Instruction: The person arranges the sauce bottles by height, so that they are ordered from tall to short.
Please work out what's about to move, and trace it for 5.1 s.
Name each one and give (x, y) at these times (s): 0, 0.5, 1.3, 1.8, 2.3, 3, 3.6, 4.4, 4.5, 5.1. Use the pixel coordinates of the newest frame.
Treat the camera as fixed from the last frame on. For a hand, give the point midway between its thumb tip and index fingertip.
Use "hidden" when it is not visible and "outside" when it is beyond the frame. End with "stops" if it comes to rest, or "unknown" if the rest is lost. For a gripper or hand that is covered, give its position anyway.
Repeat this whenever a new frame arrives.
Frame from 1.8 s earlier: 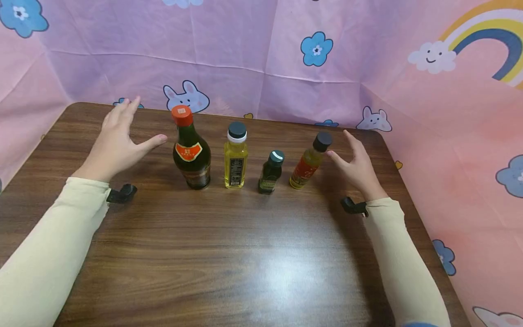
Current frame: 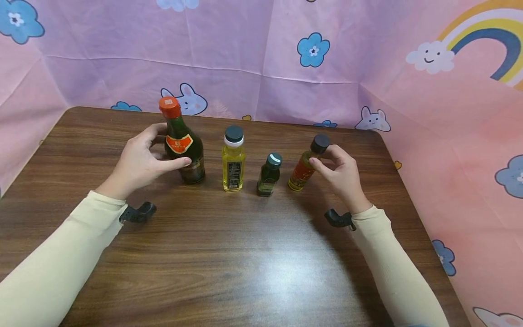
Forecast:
tall dark green bottle with red cap: (183, 146) (187, 121) (201, 118) stops
clear yellow oil bottle with black label: (234, 161) (234, 161) (234, 161) (234, 161) (234, 161) (234, 161) (234, 161) (230, 155) (232, 151) (244, 130)
left hand: (175, 144) (181, 118) (193, 114) (191, 114) (179, 113) (203, 152) (223, 156) (219, 148) (220, 144) (234, 122)

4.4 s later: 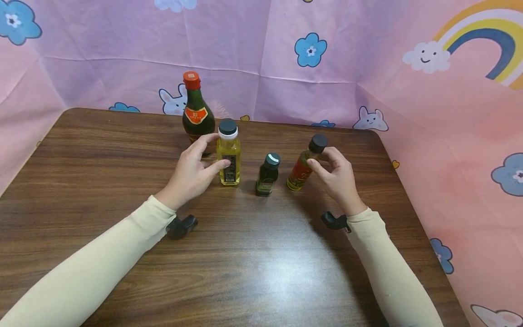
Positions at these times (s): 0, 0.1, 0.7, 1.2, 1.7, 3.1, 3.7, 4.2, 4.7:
clear yellow oil bottle with black label: (229, 155) (231, 152) (242, 131) (244, 123) (245, 124) (247, 131) stops
slim oil bottle with red label: (305, 165) (305, 165) (305, 165) (305, 165) (305, 165) (305, 165) (306, 165) (313, 164) (322, 149)
left hand: (218, 148) (219, 144) (232, 122) (236, 116) (237, 115) (237, 123) stops
right hand: (301, 157) (301, 157) (301, 157) (301, 157) (300, 157) (300, 157) (302, 158) (311, 154) (317, 140)

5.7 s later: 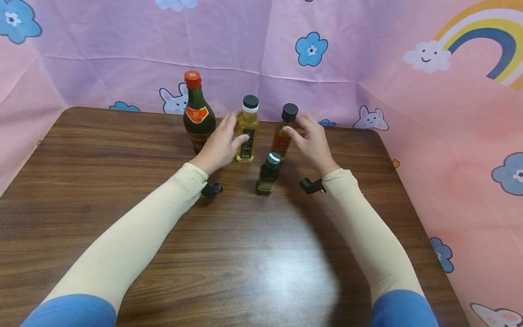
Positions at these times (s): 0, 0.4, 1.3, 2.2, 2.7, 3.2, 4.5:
small dark green bottle: (269, 174) (269, 174) (269, 174) (269, 174) (268, 175) (268, 175) (313, 145)
right hand: (276, 124) (274, 125) (275, 126) (291, 132) (261, 165) (260, 167) (308, 135)

